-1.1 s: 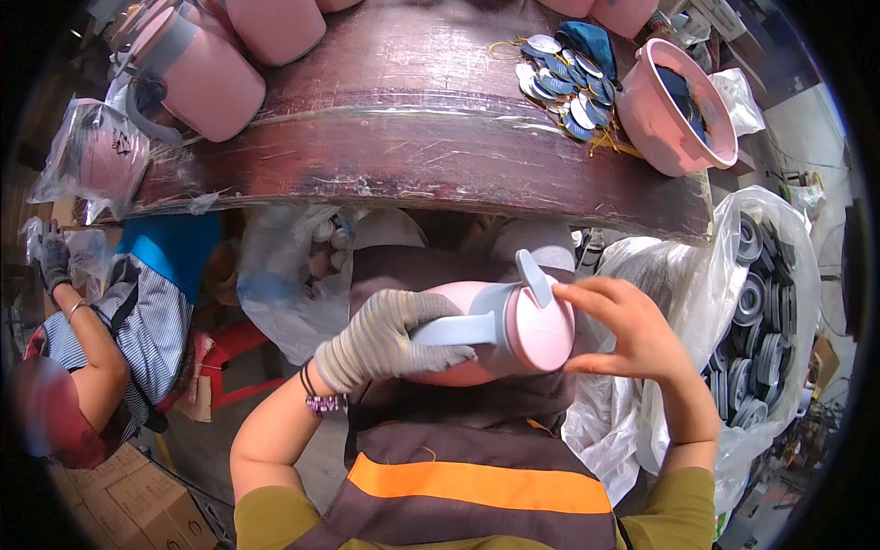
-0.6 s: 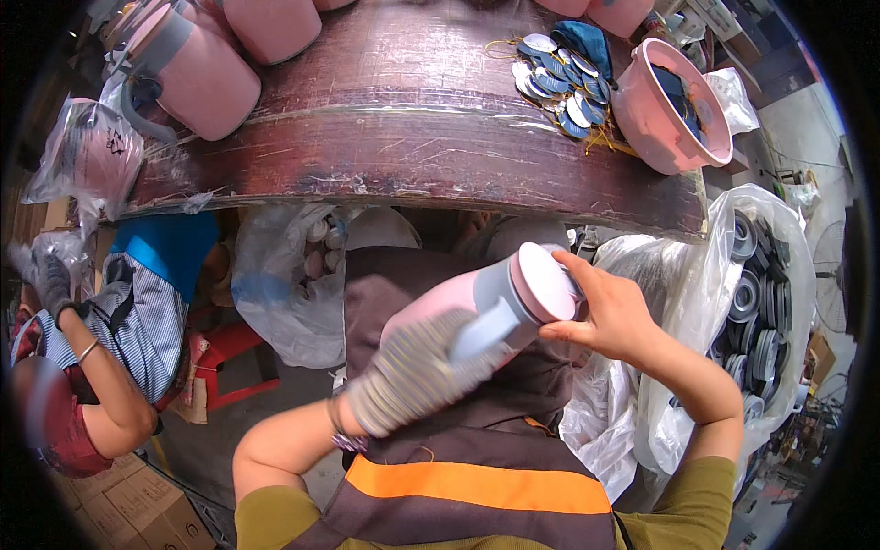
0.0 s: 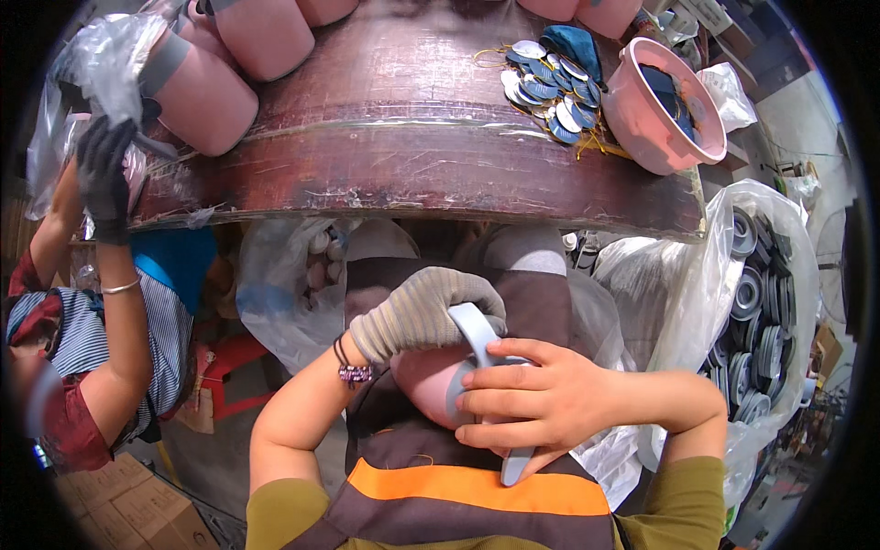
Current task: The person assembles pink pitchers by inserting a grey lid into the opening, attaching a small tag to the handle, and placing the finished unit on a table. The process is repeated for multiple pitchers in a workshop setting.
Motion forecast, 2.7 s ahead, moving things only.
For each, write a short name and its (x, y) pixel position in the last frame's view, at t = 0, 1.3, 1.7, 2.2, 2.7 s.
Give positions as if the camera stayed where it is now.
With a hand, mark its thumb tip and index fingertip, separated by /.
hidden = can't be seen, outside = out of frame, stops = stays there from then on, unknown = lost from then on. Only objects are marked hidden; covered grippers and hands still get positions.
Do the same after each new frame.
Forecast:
pink pitcher with grey handle: (443, 378) (457, 295) (444, 297) (450, 300) (450, 286)
pink and grey pitcher lid: (514, 410) (462, 223) (437, 211) (444, 206) (460, 199)
round dark blue tag with gold string: hidden (590, 102) (487, 300) (412, 316) (466, 297)
left hand: (484, 334)/(493, 320) (472, 332)/(486, 302) (462, 302)/(470, 283) (401, 301)/(399, 288) (480, 343)/(473, 328)
right hand: (511, 481)/(467, 435) (612, 104)/(610, 101) (501, 286)/(497, 271) (527, 359)/(507, 366) (484, 308)/(484, 250)

